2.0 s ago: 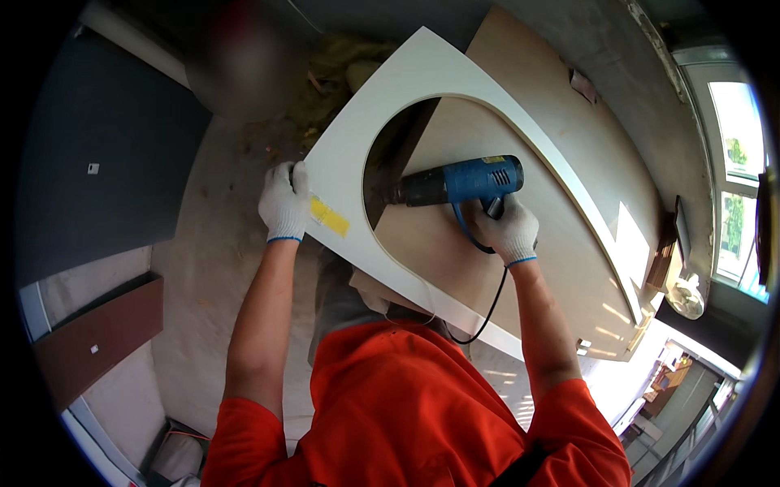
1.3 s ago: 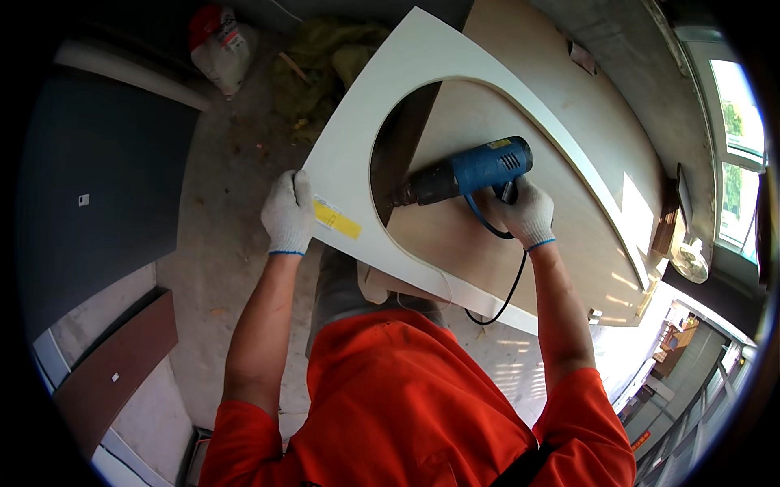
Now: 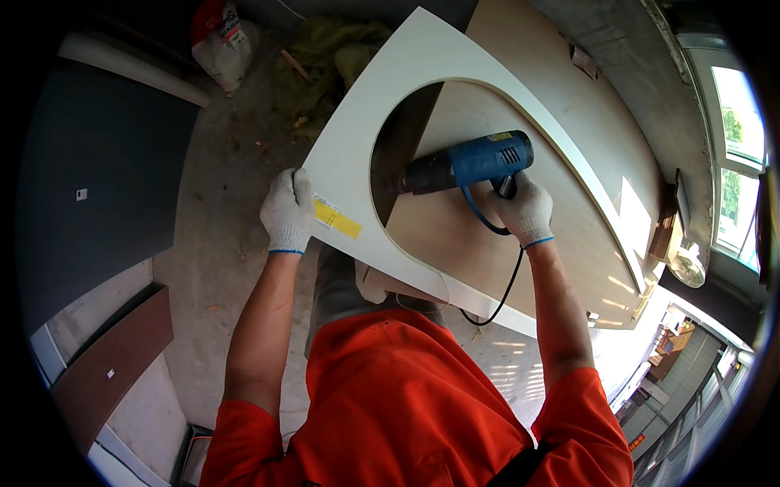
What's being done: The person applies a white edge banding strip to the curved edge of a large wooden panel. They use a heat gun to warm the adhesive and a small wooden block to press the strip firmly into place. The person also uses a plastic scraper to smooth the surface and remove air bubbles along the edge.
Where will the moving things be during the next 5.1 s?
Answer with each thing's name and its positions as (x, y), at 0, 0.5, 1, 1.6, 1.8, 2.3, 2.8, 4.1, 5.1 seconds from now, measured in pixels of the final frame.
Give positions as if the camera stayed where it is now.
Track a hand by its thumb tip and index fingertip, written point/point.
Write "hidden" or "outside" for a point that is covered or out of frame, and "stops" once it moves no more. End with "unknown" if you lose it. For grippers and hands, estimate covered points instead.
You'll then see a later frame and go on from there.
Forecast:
blue heat gun: (477, 163) (476, 163) (478, 165) (478, 167) (477, 167) (481, 164) (509, 171) (523, 177) (523, 177)
white panel with arched cutout: (372, 101) (371, 101) (371, 102) (370, 108) (369, 108) (369, 108) (363, 107) (360, 108) (371, 84)
left hand: (302, 173)/(298, 173) (301, 173)/(297, 174) (300, 172)/(297, 173) (302, 173)/(298, 173) (303, 173)/(298, 173) (303, 172)/(299, 174) (295, 170)/(290, 174) (315, 180)/(295, 190) (303, 179)/(286, 193)
right hand: (494, 190)/(509, 187) (497, 190)/(511, 187) (495, 192)/(510, 190) (488, 189)/(507, 193) (486, 188)/(506, 192) (488, 191)/(505, 192) (517, 198)/(528, 199) (353, 237)/(367, 209) (324, 217)/(356, 190)

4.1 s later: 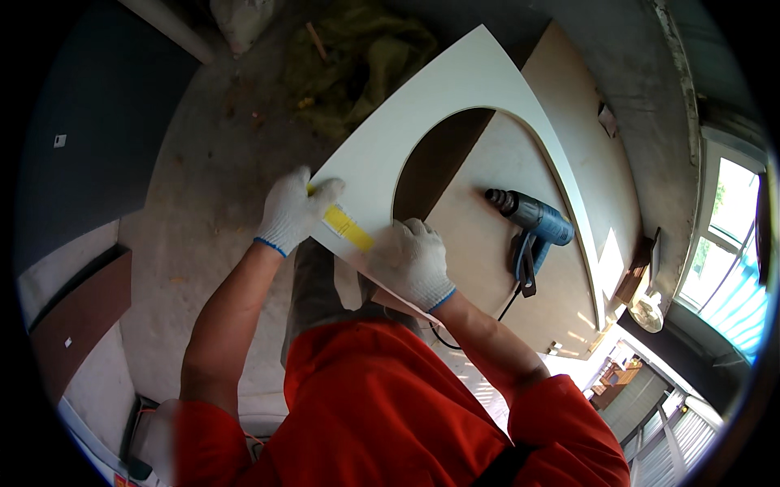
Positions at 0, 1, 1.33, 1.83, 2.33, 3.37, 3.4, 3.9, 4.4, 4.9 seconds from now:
white panel with arched cutout: (406, 118) (424, 95) (436, 96) (430, 84) (421, 87) (403, 93) (402, 95) (390, 106) stops
flat dark scraper blade: (528, 270) (528, 270) (528, 270) (528, 270) (514, 297) (443, 296) (443, 296) (435, 284) (424, 274) (409, 259)
left hand: (341, 184)/(312, 187) (326, 179)/(301, 190) (341, 189)/(322, 140) (344, 247)/(371, 231) (335, 248)/(368, 226) (340, 250)/(370, 227) (340, 251)/(370, 228) (347, 253)/(372, 232) (351, 251)/(373, 232) (355, 252)/(372, 236)
right hand: (370, 251)/(388, 224) (344, 226)/(382, 203) (366, 276)/(393, 241) (472, 284)/(500, 270) (498, 314)/(503, 313) (432, 306)/(435, 279) (433, 305)/(434, 279) (433, 298)/(425, 272) (423, 289)/(414, 263) (409, 275)/(400, 250)

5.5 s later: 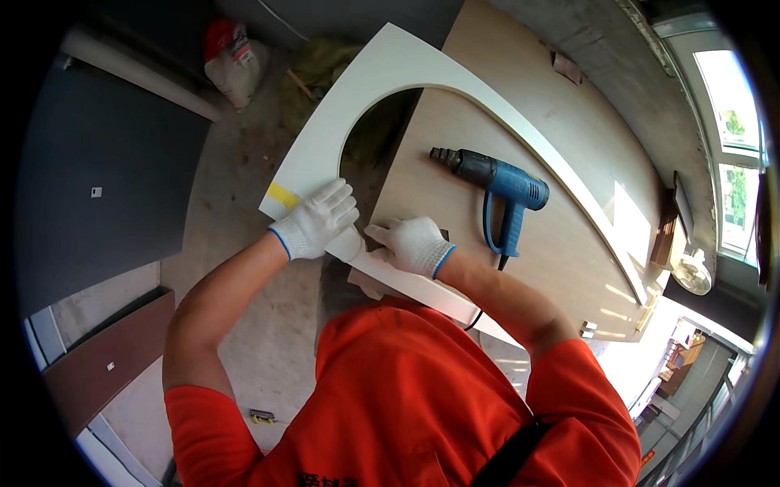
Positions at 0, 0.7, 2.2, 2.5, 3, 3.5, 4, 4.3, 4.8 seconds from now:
white panel with arched cutout: (335, 112) (333, 100) (341, 97) (340, 94) (347, 98) (362, 84) (370, 84) stops
flat dark scraper blade: (375, 240) (366, 226) (344, 154) (356, 124) (344, 167) (349, 128) (357, 127) (349, 139) (346, 142)
left hand: (334, 233)/(351, 213) (329, 203)/(334, 171) (320, 139)/(300, 150) (321, 141)/(302, 151) (337, 113)/(321, 119) (354, 84)/(341, 98) (360, 93)/(340, 105) stops
right hand: (377, 254)/(373, 231) (365, 242)/(365, 218) (342, 160)/(350, 142) (349, 132)/(365, 118) (338, 171)/(356, 155) (343, 134)/(361, 124) (347, 133)/(367, 127) (341, 144)/(363, 139) (340, 148)/(361, 141)

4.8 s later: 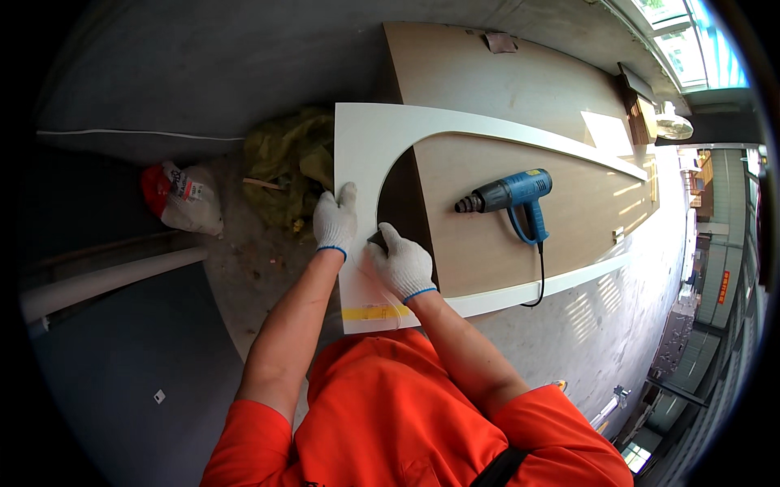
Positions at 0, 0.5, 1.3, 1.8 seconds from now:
flat dark scraper blade: (378, 240) (377, 227) (384, 190) (397, 170)
right hand: (375, 247)/(383, 227) (373, 234)/(381, 215) (379, 195)/(386, 187) (389, 171)/(398, 163)

